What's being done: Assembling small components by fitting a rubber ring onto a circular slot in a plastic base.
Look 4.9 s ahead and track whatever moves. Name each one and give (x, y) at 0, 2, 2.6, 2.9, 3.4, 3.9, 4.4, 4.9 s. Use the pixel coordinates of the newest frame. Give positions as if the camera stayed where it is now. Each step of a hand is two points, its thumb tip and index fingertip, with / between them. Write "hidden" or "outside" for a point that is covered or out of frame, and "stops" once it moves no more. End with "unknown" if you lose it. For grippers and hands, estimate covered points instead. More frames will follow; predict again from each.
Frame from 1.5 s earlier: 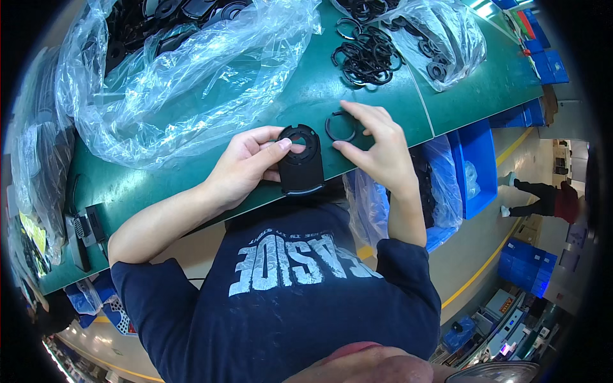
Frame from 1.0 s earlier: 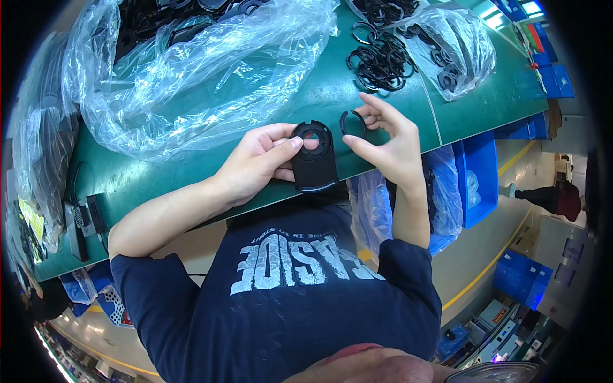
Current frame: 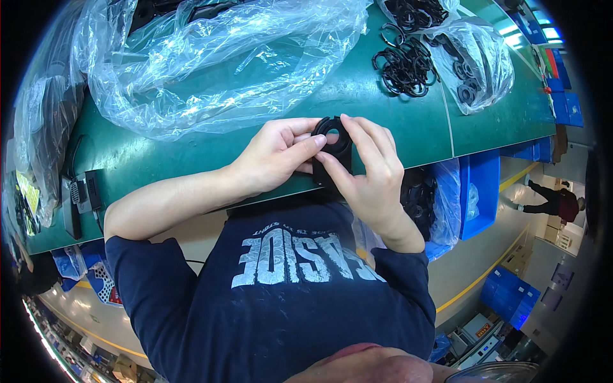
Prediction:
black plastic base with round hole: (331, 153) (331, 150) (335, 152) (334, 152) (330, 154) (329, 154) (329, 168) (324, 174)
black C-shaped ring: (333, 136) (335, 136) (340, 138) (339, 138) (333, 142) (332, 140) (326, 149) (333, 149)
left hand: (324, 136)/(335, 125) (323, 147)/(333, 131) (325, 155)/(334, 135) (324, 154)/(334, 136) (325, 161)/(333, 144) (326, 162)/(334, 136) (327, 153)/(337, 136) (322, 148)/(329, 143)
right hand: (329, 155)/(348, 117) (339, 155)/(357, 128) (349, 157)/(358, 139) (346, 161)/(353, 151) (342, 160)/(353, 151) (343, 154)/(357, 128) (344, 155)/(349, 148) (334, 153)/(333, 148)

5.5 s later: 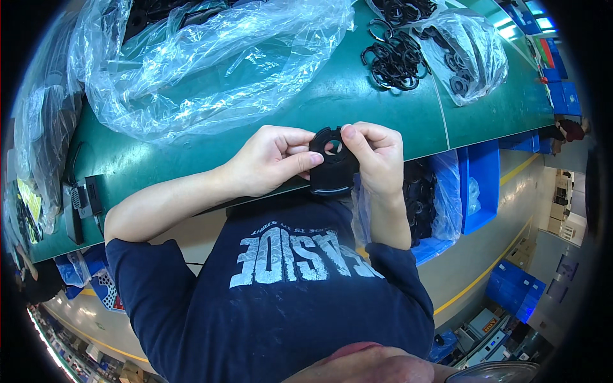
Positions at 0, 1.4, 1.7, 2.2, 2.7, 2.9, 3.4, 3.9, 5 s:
black plastic base with round hole: (332, 162) (377, 187) (402, 226) hidden hidden hidden hidden hidden hidden
black plastic base with round hole: hidden hidden hidden hidden hidden (216, 13) (179, 8) (280, 115) (316, 130)
small black ring washer: hidden hidden hidden hidden hidden hidden hidden (424, 33) (315, 114)
left hand: (319, 157)/(330, 151) (306, 169)/(321, 167) (303, 165)/(317, 161) (319, 170)/(331, 163) (217, 9)/outside (210, 25)/(221, 1) (188, 0)/outside (285, 95)/(296, 89) (311, 118)/(321, 101)
right hand: (342, 135)/(337, 130) (388, 185)/(385, 172) (410, 224)/(411, 224) (407, 194)/(412, 190) (390, 165)/(392, 160) (381, 162)/(383, 157) (416, 112)/(416, 107) (426, 33)/(427, 29) (333, 102)/(335, 100)

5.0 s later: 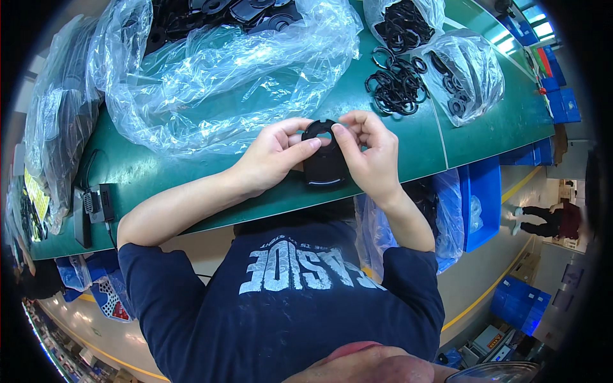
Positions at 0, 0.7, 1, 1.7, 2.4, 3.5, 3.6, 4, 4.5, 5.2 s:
black plastic base with round hole: (324, 153) (325, 161) (323, 162) (322, 166) (323, 169) (322, 159) (326, 159) (328, 158) (327, 163) (326, 171)
small black ring washer: (323, 138) (326, 147) (325, 148) (326, 153) (328, 157) (323, 145) (327, 145) (329, 144) (328, 148) hidden
black C-shaped ring: hidden (385, 103) (394, 97) (395, 102) (423, 127) (362, 144) (359, 144) (328, 143) (327, 149) (328, 152)
left hand: (320, 142)/(328, 126) (320, 149)/(328, 138) (319, 149)/(327, 138) (319, 156)/(329, 145) (320, 160)/(330, 149) (314, 142)/(325, 135) (316, 145)/(328, 137) (314, 147)/(332, 136) (321, 151)/(333, 141) (323, 153)/(335, 147)
right hand: (339, 127)/(341, 125) (382, 110)/(387, 106) (399, 94)/(398, 93) (398, 96)/(398, 89) (419, 114)/(411, 108) (357, 159)/(367, 123) (354, 161)/(366, 123) (326, 160)/(341, 126) (326, 164)/(338, 130) (327, 146)/(329, 134)

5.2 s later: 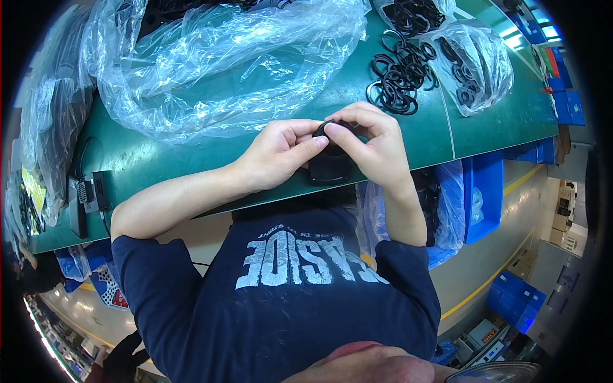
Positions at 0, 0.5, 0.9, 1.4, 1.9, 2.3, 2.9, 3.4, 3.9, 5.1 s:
black plastic base with round hole: (329, 155) (329, 158) (331, 140) (331, 141) (325, 141) (334, 146) (323, 159) (324, 167) (341, 156) (338, 167)
small black ring washer: hidden hidden (335, 124) (333, 126) (328, 126) (337, 132) hidden hidden (343, 144) (336, 151)
black C-shaped ring: (332, 135) (334, 141) (335, 125) (333, 127) (328, 126) (337, 131) (326, 143) (335, 143) (343, 143) (336, 151)
left hand: (327, 136)/(339, 130) (322, 136)/(334, 134) (325, 137)/(334, 119) (324, 143)/(333, 128) (321, 143)/(328, 124) (325, 147)/(336, 119) (327, 142)/(335, 133) (324, 141)/(335, 134) (327, 150)/(336, 148) (329, 137)/(336, 146)
right hand: (331, 129)/(333, 116) (330, 128)/(328, 125) (339, 145)/(351, 106) (341, 144)/(351, 134) (335, 141)/(350, 116) (352, 135)/(359, 121) (337, 147)/(340, 134) (338, 140)/(334, 136) (356, 134)/(352, 128) (354, 143)/(346, 136)

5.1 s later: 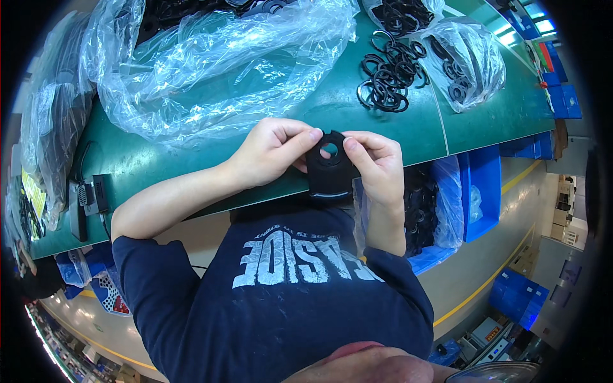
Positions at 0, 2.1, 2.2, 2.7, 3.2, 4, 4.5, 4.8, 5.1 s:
black plastic base with round hole: hidden (266, 6) (271, 6) (255, 0) (248, 41) (318, 134) (312, 143) (319, 152) (318, 153)
small black ring washer: hidden hidden hidden hidden hidden (405, 76) (316, 125) (322, 138) (324, 140)
left hand: (320, 136)/(328, 145) (232, 17)/(236, 5) (255, 16)/(258, 4) (247, 9)/outside (237, 39)/(238, 27) (307, 117)/(322, 114) (310, 126)/(323, 121) (313, 140)/(326, 131) (315, 140)/(327, 131)
right hand: (346, 141)/(338, 135) (382, 189)/(379, 176) (376, 192)/(373, 179) (373, 193)/(370, 181) (437, 110)/(437, 104) (407, 83)/(405, 76) (327, 152)/(323, 129) (334, 138)/(334, 119) (390, 39)/(393, 35)

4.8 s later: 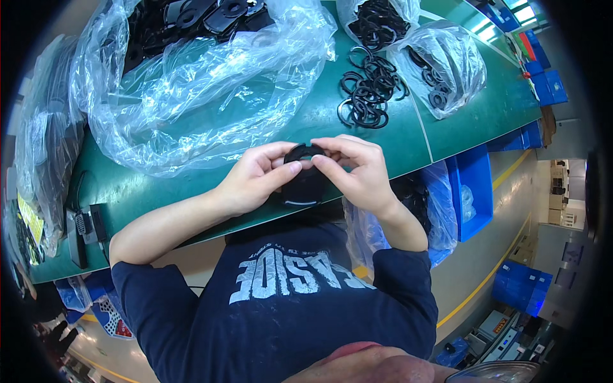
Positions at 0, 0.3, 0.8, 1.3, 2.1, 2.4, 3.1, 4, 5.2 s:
black plastic base with round hole: (304, 175) (302, 175) (300, 176) (299, 171) (296, 163) (300, 165) (303, 163) (299, 172) (302, 165)
small black ring washer: (306, 161) (308, 162) (307, 164) (303, 158) (296, 147) (299, 149) (303, 147) hidden (305, 149)
black C-shaped ring: hidden (360, 57) (366, 46) (386, 40) (332, 151) (333, 152) (302, 147) (305, 153) (304, 151)
right hand: (317, 160)/(316, 142) (367, 54)/(371, 49) (373, 42)/(374, 37) (389, 40)/(387, 31) (334, 165)/(340, 145) (332, 163)/(339, 134) (307, 167)/(312, 135) (306, 155)/(311, 131) (310, 169)/(320, 140)

